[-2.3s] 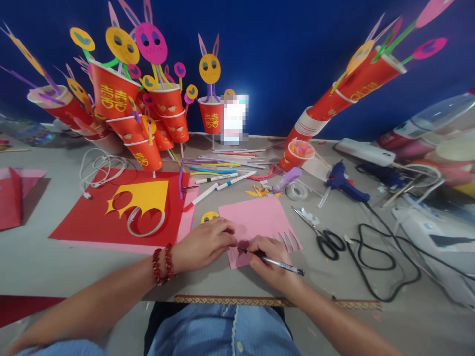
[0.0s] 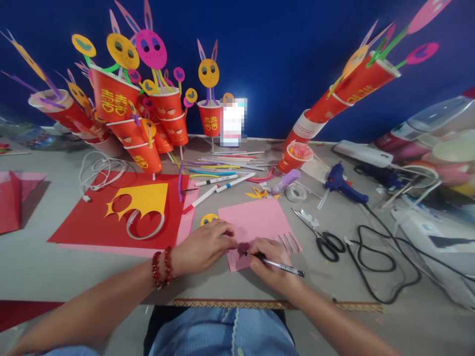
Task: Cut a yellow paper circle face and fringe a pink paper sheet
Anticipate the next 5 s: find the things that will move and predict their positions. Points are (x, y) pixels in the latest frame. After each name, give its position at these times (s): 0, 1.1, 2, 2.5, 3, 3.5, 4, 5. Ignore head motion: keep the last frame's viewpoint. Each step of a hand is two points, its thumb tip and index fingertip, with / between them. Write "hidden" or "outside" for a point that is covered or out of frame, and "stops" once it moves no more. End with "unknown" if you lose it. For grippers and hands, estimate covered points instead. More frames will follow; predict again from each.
right hand: (253, 255)/(253, 263) (255, 256)/(255, 265) (257, 259)/(259, 266) (257, 260)/(259, 268) (257, 262)/(260, 271) (257, 266)/(259, 273) (256, 268)/(260, 276) (260, 261)/(259, 266)

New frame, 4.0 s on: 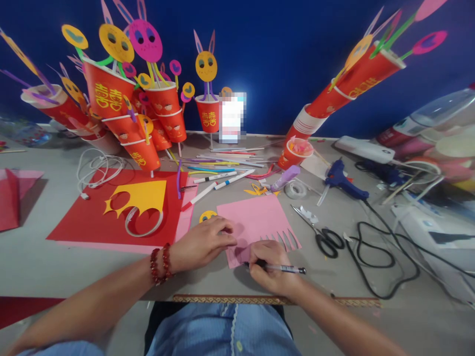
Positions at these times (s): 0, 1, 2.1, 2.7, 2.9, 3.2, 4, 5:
black gel pen: (279, 267) (281, 264) (287, 232) (281, 232) (274, 227) (259, 230) (258, 229) (235, 195)
clear and black pen cap: (189, 186) (189, 186) (189, 186) (188, 186) (193, 193) (210, 228) (229, 260) hidden
left hand: (230, 244)/(237, 246) (228, 244)/(236, 247) (189, 166)/(191, 171) (186, 186)/(187, 190) (187, 195)/(195, 193) (199, 232)/(210, 227) (224, 264)/(222, 269) (227, 183)/(227, 185)
right hand: (254, 265)/(258, 273) (258, 258)/(257, 263) (281, 234)/(276, 234) (277, 238)/(266, 233) (271, 231)/(261, 233) (249, 239)/(242, 242) (272, 223)/(245, 251) (266, 225)/(260, 229)

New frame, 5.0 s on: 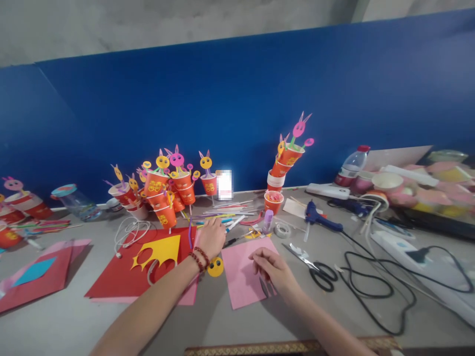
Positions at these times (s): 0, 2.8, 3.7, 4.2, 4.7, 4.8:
white acrylic marker with blue tip: (232, 224) (259, 293) stops
right hand: (253, 254)/(253, 262) (244, 288)/(245, 298) stops

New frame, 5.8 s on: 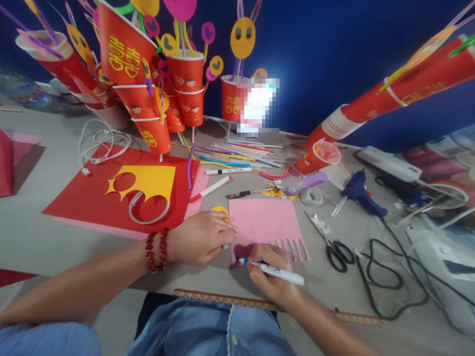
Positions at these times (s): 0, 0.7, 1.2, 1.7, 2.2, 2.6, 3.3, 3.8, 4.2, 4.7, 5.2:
white acrylic marker with blue tip: (272, 271) (273, 272) (273, 268) (273, 269) (273, 270) (273, 271) (272, 270) (273, 270) (279, 266) (285, 268) (280, 268)
right hand: (253, 262)/(257, 275) (254, 264)/(259, 277) (256, 259)/(254, 270) (255, 259)/(254, 270) (255, 261)/(258, 273) (253, 263)/(260, 276) (254, 261)/(257, 273) (254, 262)/(257, 274) (257, 257)/(259, 267) (264, 258)/(266, 268) (263, 260)/(262, 268)

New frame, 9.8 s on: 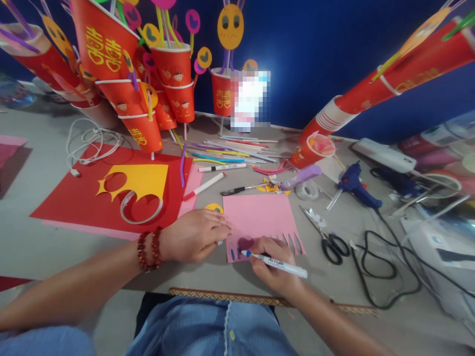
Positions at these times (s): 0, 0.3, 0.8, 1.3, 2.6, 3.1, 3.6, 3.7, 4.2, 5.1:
white acrylic marker with blue tip: (275, 263) (275, 264) (275, 265) (274, 262) (274, 264) (275, 264) (278, 259) (279, 257) (301, 279) (250, 255)
left hand: (220, 240)/(233, 242) (220, 240)/(234, 241) (219, 240)/(233, 242) (219, 240)/(233, 242) (219, 240)/(234, 241) (219, 240)/(233, 241) (219, 240)/(234, 241) (218, 240)/(235, 240) (226, 240)/(237, 244) (217, 250)/(229, 238)
right hand: (257, 255)/(258, 264) (256, 256)/(259, 266) (256, 259)/(260, 270) (256, 254)/(257, 263) (255, 258)/(259, 268) (256, 258)/(259, 268) (257, 253)/(258, 261) (257, 251)/(258, 256) (276, 262)/(272, 263) (237, 264)/(230, 257)

